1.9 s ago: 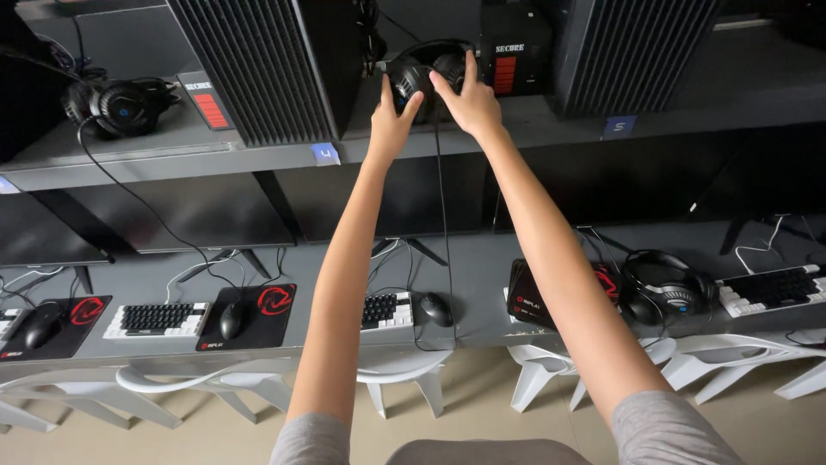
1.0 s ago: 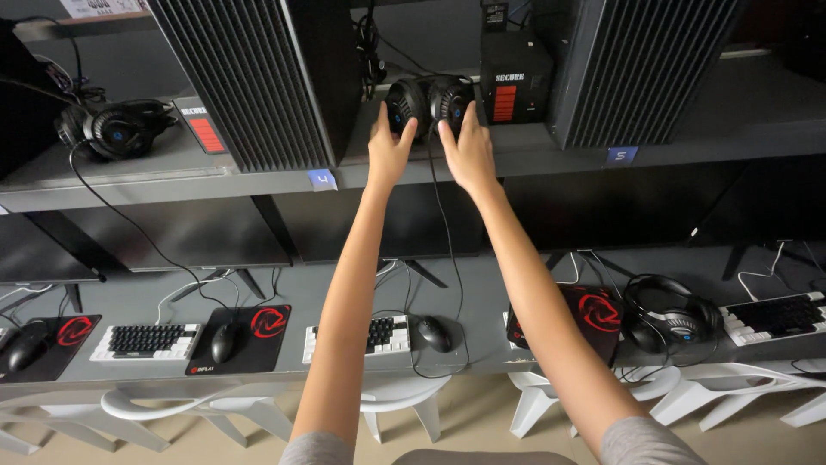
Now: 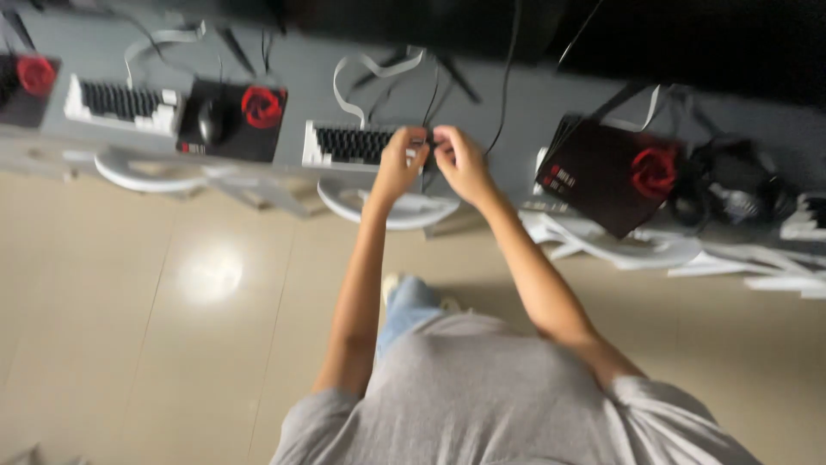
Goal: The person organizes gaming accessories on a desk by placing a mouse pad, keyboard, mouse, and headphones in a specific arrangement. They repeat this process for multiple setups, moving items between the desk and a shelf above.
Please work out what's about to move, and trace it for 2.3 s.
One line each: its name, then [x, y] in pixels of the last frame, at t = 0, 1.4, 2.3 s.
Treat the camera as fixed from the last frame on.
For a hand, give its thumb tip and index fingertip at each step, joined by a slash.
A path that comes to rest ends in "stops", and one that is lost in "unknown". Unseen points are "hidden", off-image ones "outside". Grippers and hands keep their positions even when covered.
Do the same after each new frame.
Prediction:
black and white keyboard: [359, 146] [385, 174] [375, 151]
left hand: [425, 148]/[421, 133] [347, 189]/[313, 167] [337, 176]/[307, 151]
right hand: [438, 152]/[438, 133] [429, 189]/[444, 187] [416, 167]/[432, 160]

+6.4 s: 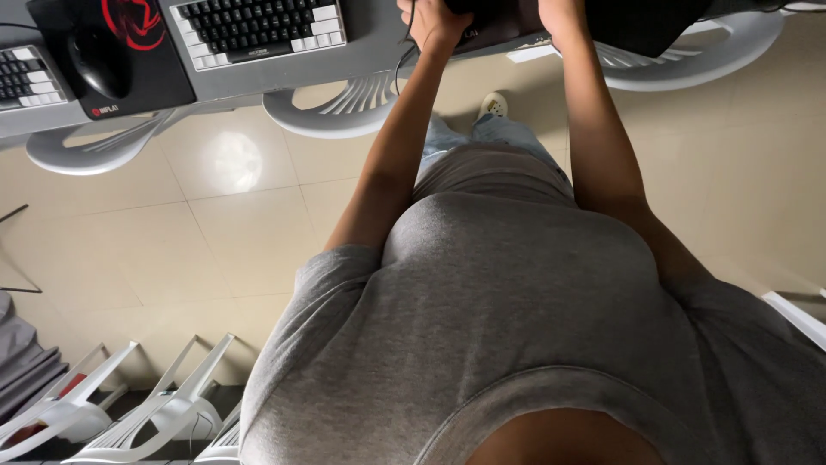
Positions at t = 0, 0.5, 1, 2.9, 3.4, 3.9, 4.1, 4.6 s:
black mouse pad with red logo: [493, 21] [484, 24] [460, 26] [482, 24] [469, 27] [466, 21] [487, 11] outside
left hand: [469, 16]/outside [459, 5]/outside outside/[400, 4] [429, 37]/[425, 31] [432, 27]/[428, 26] [441, 25]/[435, 31] [445, 44]/[440, 41] [460, 82]/[464, 75]

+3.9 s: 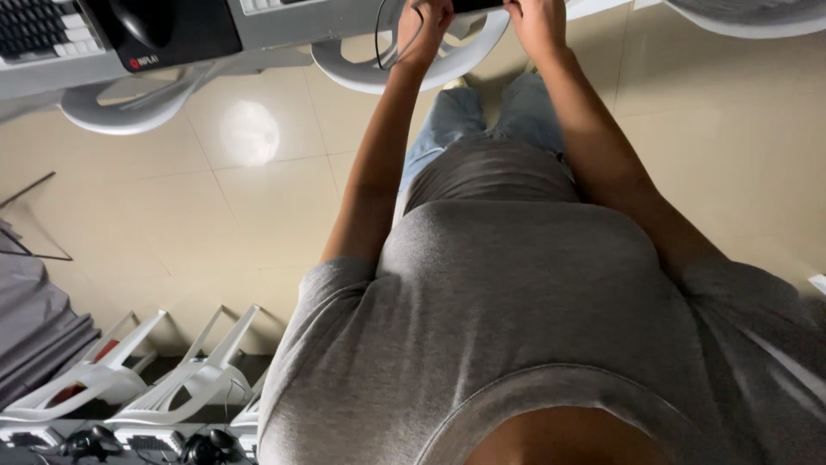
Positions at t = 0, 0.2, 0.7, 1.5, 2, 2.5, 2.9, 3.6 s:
black mouse pad with red logo: [476, 4] outside outside stops
left hand: [452, 10]/[445, 17] [456, 30]/[450, 28] [472, 69]/[476, 62] [546, 29]/[552, 23] outside outside outside outside

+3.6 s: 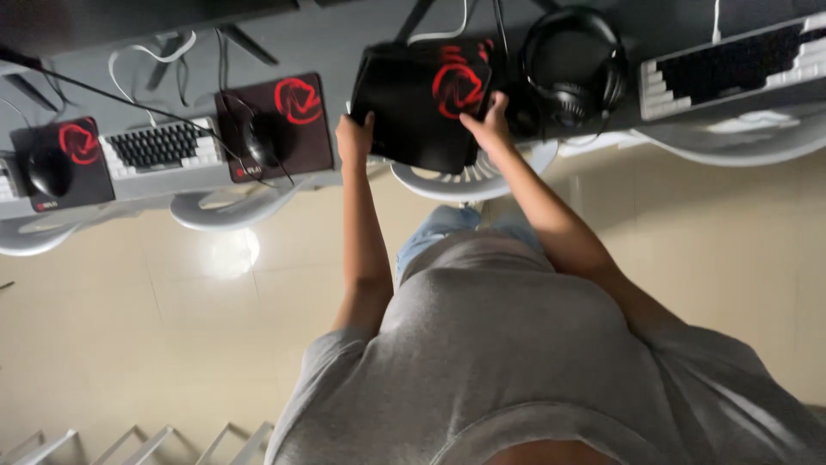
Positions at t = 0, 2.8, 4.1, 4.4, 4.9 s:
stack of black mouse pads: [423, 106] [528, 40] outside stops
black over-ear headphones: [574, 67] [574, 67] outside outside outside
left hand: [371, 113]/[351, 121] [466, 39]/[451, 24] [461, 35]/[415, 0] [464, 50]/[420, 18] [500, 45]/outside

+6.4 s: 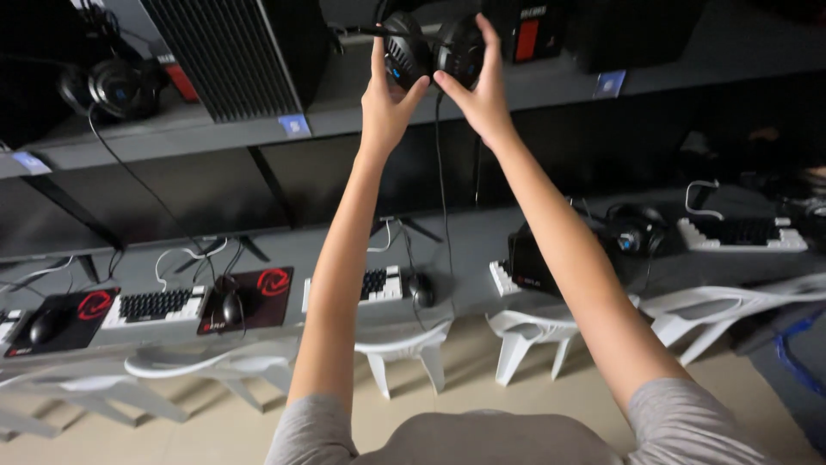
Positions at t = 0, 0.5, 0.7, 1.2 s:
black over-ear headphones: [432, 45] [426, 25] [414, 34] [412, 28]
left hand: [425, 83]/[373, 32] [422, 44]/[384, 13] [414, 49]/[376, 22] [410, 52]/[369, 24]
right hand: [437, 77]/[480, 18] [432, 37]/outside [423, 39]/[448, 5] [424, 45]/[452, 11]

